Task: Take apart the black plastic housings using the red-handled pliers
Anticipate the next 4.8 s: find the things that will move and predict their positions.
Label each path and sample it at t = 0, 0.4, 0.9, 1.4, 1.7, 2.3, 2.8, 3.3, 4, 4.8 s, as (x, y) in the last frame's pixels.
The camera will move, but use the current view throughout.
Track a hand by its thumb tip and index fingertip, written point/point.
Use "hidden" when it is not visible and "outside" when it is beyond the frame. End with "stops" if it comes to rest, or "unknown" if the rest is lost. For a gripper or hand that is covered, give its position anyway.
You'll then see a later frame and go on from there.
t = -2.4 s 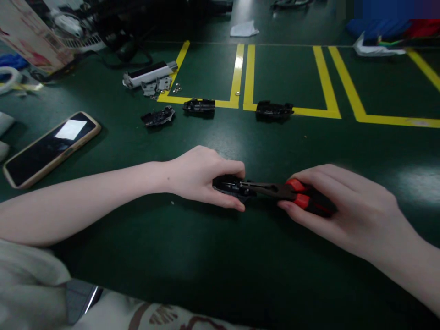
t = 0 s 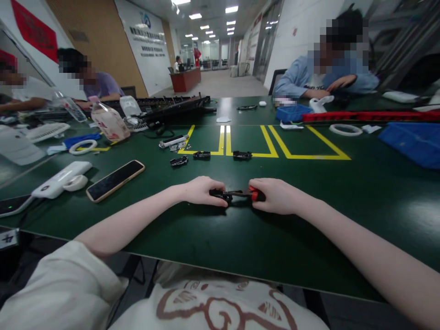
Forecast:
red-handled pliers: (252, 194) (250, 193) (253, 190) (253, 192) (252, 190) (257, 194) (258, 195) (259, 197) (258, 195) (260, 190)
left hand: (229, 206)/(222, 198) (228, 204)/(223, 196) (231, 198)/(222, 190) (233, 201)/(224, 192) (234, 202)/(224, 191) (231, 205)/(224, 193) (233, 209)/(225, 195) (234, 210)/(226, 196) (233, 207)/(225, 195) (231, 197)/(236, 192)
right hand: (252, 202)/(255, 196) (251, 202)/(253, 195) (250, 198)/(255, 192) (246, 200)/(254, 195) (245, 196)/(252, 194) (257, 200)/(256, 194) (261, 201)/(258, 195) (262, 204)/(259, 199) (259, 200)/(257, 195) (259, 196)/(257, 189)

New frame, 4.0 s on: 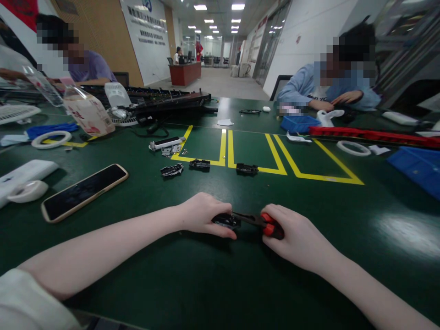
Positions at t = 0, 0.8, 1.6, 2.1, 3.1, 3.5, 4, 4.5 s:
red-handled pliers: (264, 224) (267, 217) (266, 217) (265, 217) (263, 218) (265, 219) (263, 221) (260, 215)
black plastic housing: (226, 221) (224, 220) (227, 219) (228, 218) (220, 216) (220, 216) stops
left hand: (234, 240)/(224, 220) (233, 228)/(238, 219) (229, 216)/(229, 216) (231, 219)/(228, 214) (217, 205)/(221, 198) (211, 205)/(221, 197) (206, 189)/(218, 171) (221, 235)/(236, 197)
right hand: (265, 232)/(262, 224) (266, 225)/(263, 216) (264, 225)/(262, 215) (264, 225)/(262, 215) (259, 231)/(255, 207) (261, 225)/(257, 210) (255, 230)/(256, 214) (256, 219)/(251, 205)

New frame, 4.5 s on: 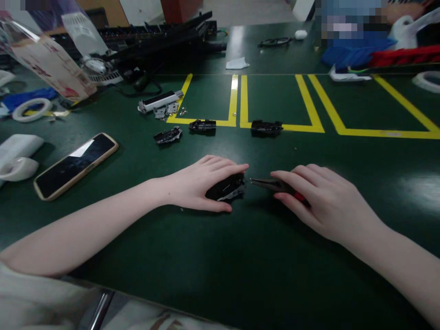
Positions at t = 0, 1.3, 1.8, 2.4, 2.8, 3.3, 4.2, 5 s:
red-handled pliers: (284, 188) (281, 190) (281, 192) (272, 191) (272, 189) (273, 189) stops
left hand: (231, 212)/(252, 166) (231, 218)/(259, 164) (221, 222)/(246, 169) (236, 224)/(239, 178) (238, 223)/(240, 179) (240, 226)/(247, 175) (239, 222)/(245, 178) (237, 223)/(245, 178)
right hand: (278, 194)/(271, 175) (273, 196)/(271, 185) (275, 199)/(271, 185) (268, 197)/(264, 183) (266, 196)/(267, 184) (264, 195)/(266, 185) (263, 194)/(262, 182) (264, 193)/(264, 175)

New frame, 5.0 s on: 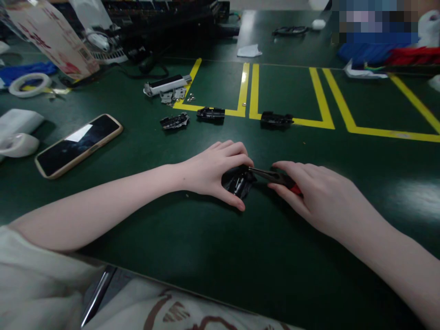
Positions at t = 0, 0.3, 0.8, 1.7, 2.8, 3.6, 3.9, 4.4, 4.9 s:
red-handled pliers: (283, 179) (283, 179) (282, 178) (364, 153) (300, 175) (303, 184) (299, 188) (294, 189) (294, 190)
black plastic housing: (239, 182) (238, 182) (238, 181) (236, 176) (241, 179) (249, 180) stops
left hand: (242, 212)/(253, 169) (243, 210)/(253, 169) (242, 210)/(253, 168) (247, 208)/(244, 159) (237, 189)/(245, 164) (255, 194)/(255, 174) (257, 196)/(254, 176) (256, 197)/(253, 176) (255, 198)/(258, 178)
right hand: (272, 184)/(271, 167) (271, 184)/(271, 168) (271, 183)/(271, 170) (319, 157)/(340, 138) (291, 186)/(293, 159) (295, 197)/(295, 172) (294, 201)/(292, 174) (292, 201)/(294, 182) (290, 203)/(295, 186)

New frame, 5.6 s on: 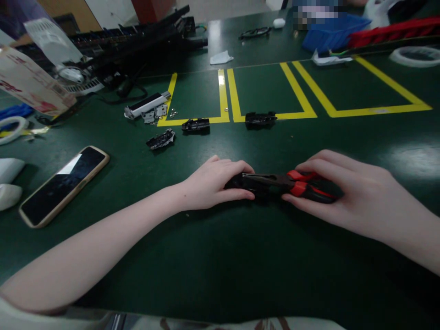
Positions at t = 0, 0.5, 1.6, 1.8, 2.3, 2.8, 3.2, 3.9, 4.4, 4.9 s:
red-handled pliers: (293, 184) (290, 184) (286, 180) (288, 179) (281, 177) (287, 176) (284, 178) (283, 178) (288, 179) (286, 177)
black plastic housing: (245, 186) (245, 186) (247, 180) (247, 180) (246, 178) (247, 176) stops
left hand: (255, 196)/(253, 179) (256, 199)/(256, 181) (252, 191)/(250, 175) (251, 191)/(250, 174) (251, 188)/(251, 174) (253, 186)/(252, 171) (254, 187)/(253, 171) (255, 189)/(253, 172) (254, 189)/(253, 172) (252, 186)/(253, 169)
right hand: (289, 197)/(295, 179) (288, 197)/(293, 179) (283, 193)/(285, 173) (286, 193)/(288, 174) (281, 191)/(283, 176) (283, 187)/(286, 175) (282, 190)/(286, 177) (284, 189)/(288, 178) (289, 190)/(294, 179) (284, 188)/(288, 175)

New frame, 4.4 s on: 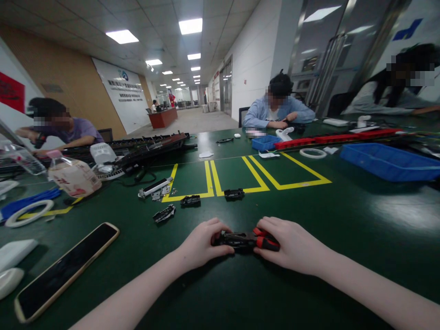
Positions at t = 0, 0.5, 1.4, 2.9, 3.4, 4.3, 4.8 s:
red-handled pliers: (256, 239) (255, 238) (253, 239) (253, 239) (257, 236) (265, 234) (266, 229)
right hand: (257, 248)/(260, 239) (254, 247)/(256, 236) (252, 250)/(255, 237) (253, 248)/(255, 235) (257, 247)/(259, 235) (263, 246)/(262, 232) (263, 241)/(261, 225)

